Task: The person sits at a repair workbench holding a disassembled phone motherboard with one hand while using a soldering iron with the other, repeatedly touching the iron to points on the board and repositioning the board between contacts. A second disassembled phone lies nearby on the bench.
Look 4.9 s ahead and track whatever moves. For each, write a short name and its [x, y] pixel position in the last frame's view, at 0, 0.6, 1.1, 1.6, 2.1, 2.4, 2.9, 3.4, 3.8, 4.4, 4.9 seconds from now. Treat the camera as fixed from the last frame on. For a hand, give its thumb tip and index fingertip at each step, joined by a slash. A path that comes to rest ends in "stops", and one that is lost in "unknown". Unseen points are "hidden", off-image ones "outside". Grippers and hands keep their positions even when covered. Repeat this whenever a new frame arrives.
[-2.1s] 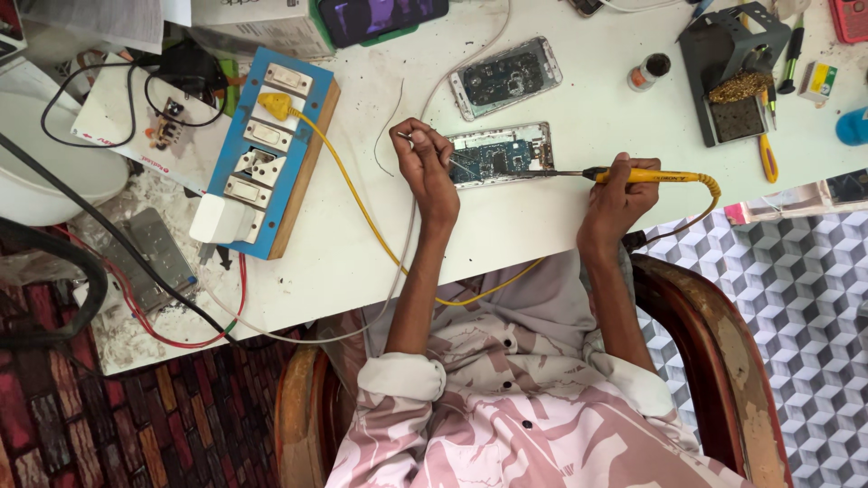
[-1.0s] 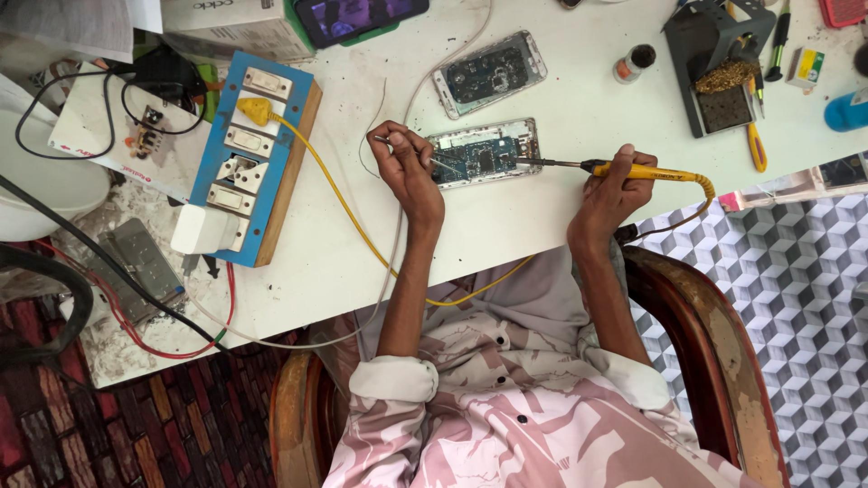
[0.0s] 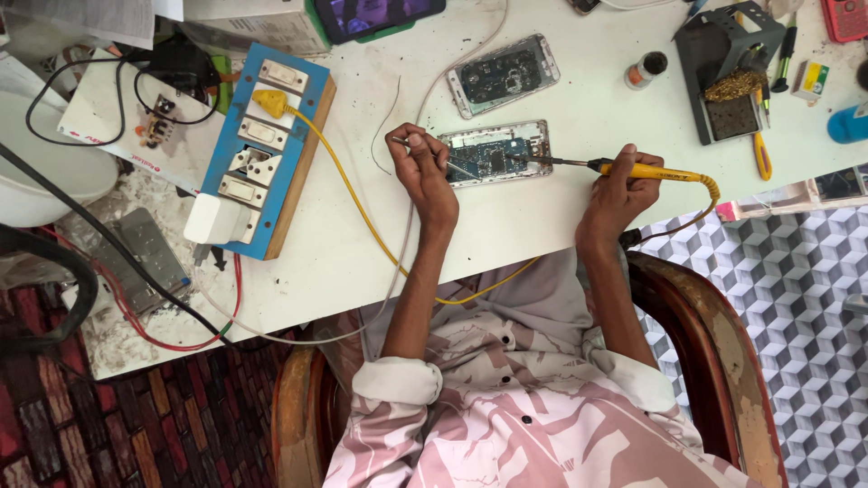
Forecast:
metal tweezers: [435, 157] [440, 159] [443, 160] [450, 154] [450, 159] [449, 156] [443, 147] [443, 147] [446, 143] [459, 145] [452, 147]
left hand: [412, 133]/[424, 135] [410, 140]/[423, 141] [417, 138]/[430, 139] [416, 129]/[431, 129] [418, 136]/[434, 138] [416, 131]/[432, 132] [420, 120]/[434, 123] [429, 127]/[433, 121] [440, 126]/[444, 115] [453, 135]/[462, 126] [450, 134]/[449, 116]

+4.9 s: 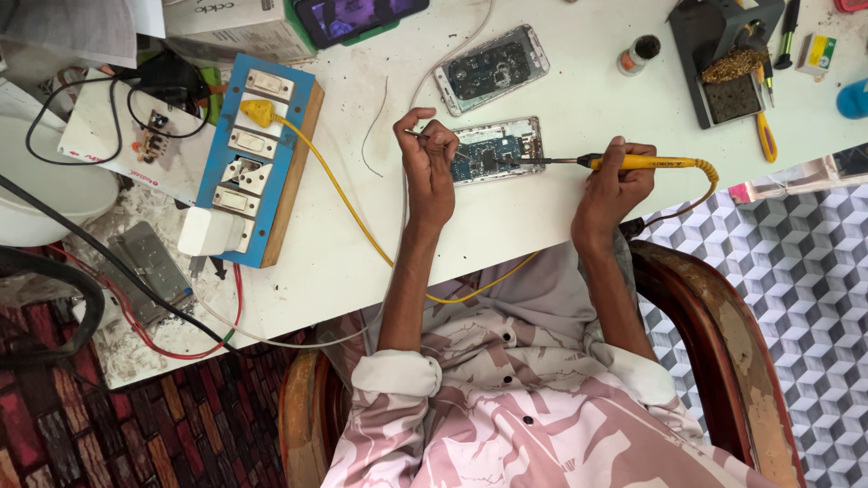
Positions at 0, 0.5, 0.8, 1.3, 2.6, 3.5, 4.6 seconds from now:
left hand: [437, 132]/[436, 114] [440, 126]/[431, 101] [433, 131]/[424, 108] [434, 138]/[425, 115] [439, 130]/[433, 123] [433, 128]/[429, 127] [434, 132]/[432, 135]

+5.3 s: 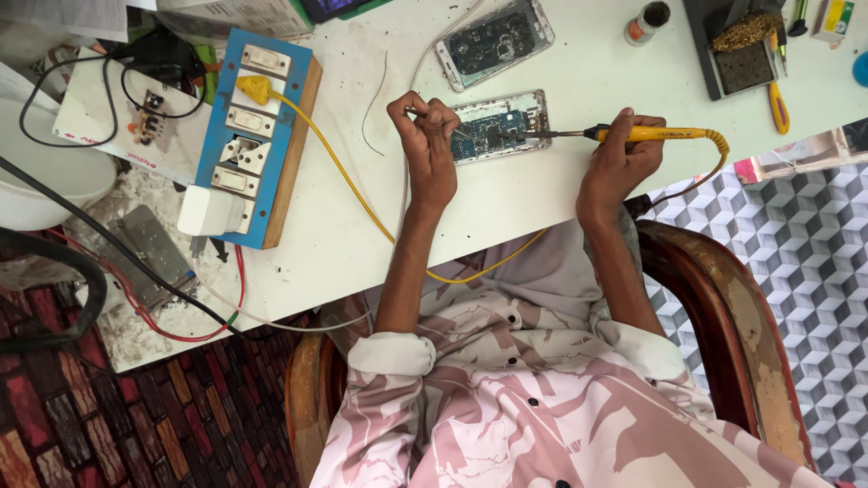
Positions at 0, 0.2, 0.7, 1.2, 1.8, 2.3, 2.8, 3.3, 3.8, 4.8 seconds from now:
yellow soldering iron: [609, 133] [610, 133] [610, 133] [610, 138] [610, 148] [620, 145] [617, 150] stops
metal tweezers: [439, 123] [439, 124] [437, 123] [438, 111] [463, 73] [444, 117] [457, 119] [476, 98] [469, 124] [459, 132]
opened phone with blue-green motherboard: [494, 127] [494, 127] [494, 127] [494, 127] [506, 139] [504, 140] [503, 149] [506, 141] [499, 142] [499, 142]
left hand: [433, 109]/[431, 109] [435, 110]/[432, 110] [434, 109]/[431, 111] [410, 91]/[412, 85] [451, 38]/[460, 31] [408, 99]/[415, 96] [428, 92]/[434, 89] [447, 62]/[454, 60] [432, 94]/[439, 91] [442, 117]/[449, 116]
right hand: [631, 110]/[622, 128] [631, 109]/[621, 127] [630, 110]/[621, 127] [629, 119]/[625, 139] [623, 124]/[625, 146] [639, 122]/[635, 144] [630, 130]/[633, 151] [632, 129]/[631, 150] stops

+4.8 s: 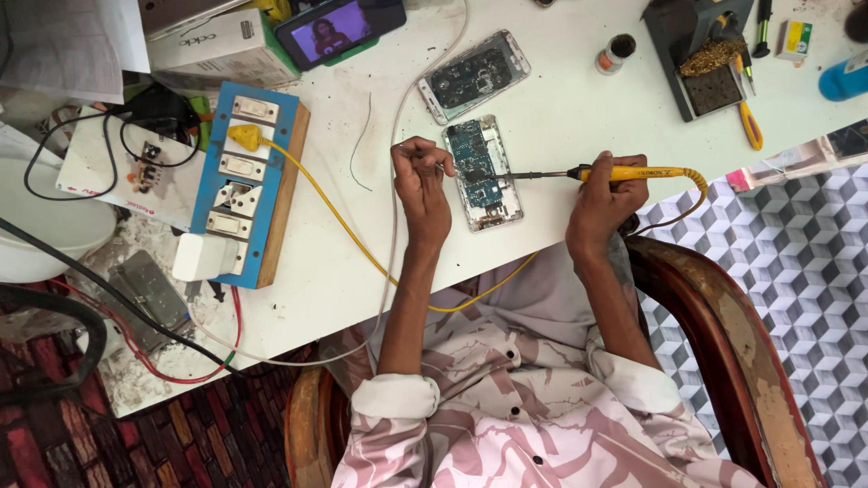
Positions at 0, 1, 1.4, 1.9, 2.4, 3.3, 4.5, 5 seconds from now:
metal tweezers: [442, 167] [434, 163] [437, 159] [428, 165] [433, 158] [428, 156] [425, 161] [429, 165]
left hand: [424, 154]/[432, 151] [424, 154]/[432, 153] [439, 153]/[422, 129] [433, 156]/[423, 156] [437, 149]/[430, 148] [432, 151]/[418, 136] [451, 177]/[414, 149] [406, 148]/[417, 151]

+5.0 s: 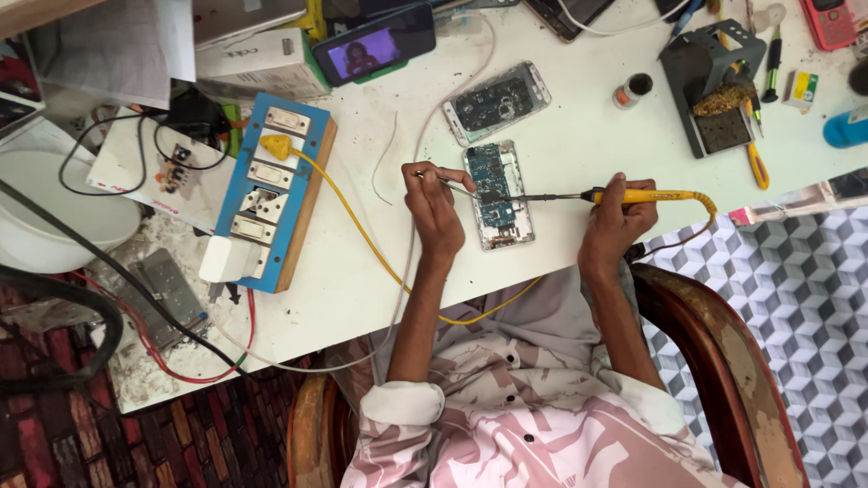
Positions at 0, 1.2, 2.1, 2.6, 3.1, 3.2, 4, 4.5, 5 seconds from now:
metal tweezers: [452, 186] [457, 175] [461, 184] [466, 186] [453, 182] [457, 183] [466, 189] [475, 178] [474, 175]
left hand: [431, 169]/[440, 172] [453, 170]/[437, 142] [455, 179]/[450, 157] [455, 185]/[450, 156] [450, 176]/[443, 160] [458, 178]/[446, 157] [465, 184]/[449, 154] [477, 175]/[467, 145] [471, 172]/[456, 141]
right hand: [621, 174]/[617, 195] [618, 175]/[614, 194] [618, 174]/[612, 193] [619, 174]/[612, 191] [621, 175]/[613, 191] [622, 175]/[613, 191] [621, 177]/[613, 192] [636, 189]/[627, 202] [637, 187]/[629, 203]

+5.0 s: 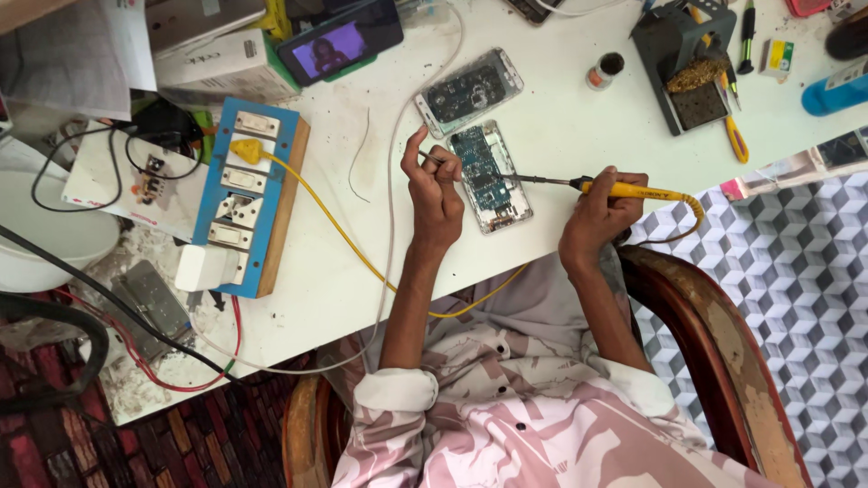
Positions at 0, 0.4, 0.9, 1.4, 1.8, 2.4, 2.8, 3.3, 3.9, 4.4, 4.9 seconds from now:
metal tweezers: [448, 165] [418, 162] [447, 150] [459, 151] [442, 136] hidden hidden hidden hidden hidden hidden
left hand: [444, 163]/[426, 132] [413, 150]/[382, 127] [437, 135]/[420, 114] [442, 127]/[434, 106] [444, 126]/[445, 118] [473, 167]/[454, 127] [474, 165]/[460, 135] [478, 167]/[463, 132] [488, 226]/[451, 156] [482, 226]/[449, 140] [479, 231]/[456, 136]

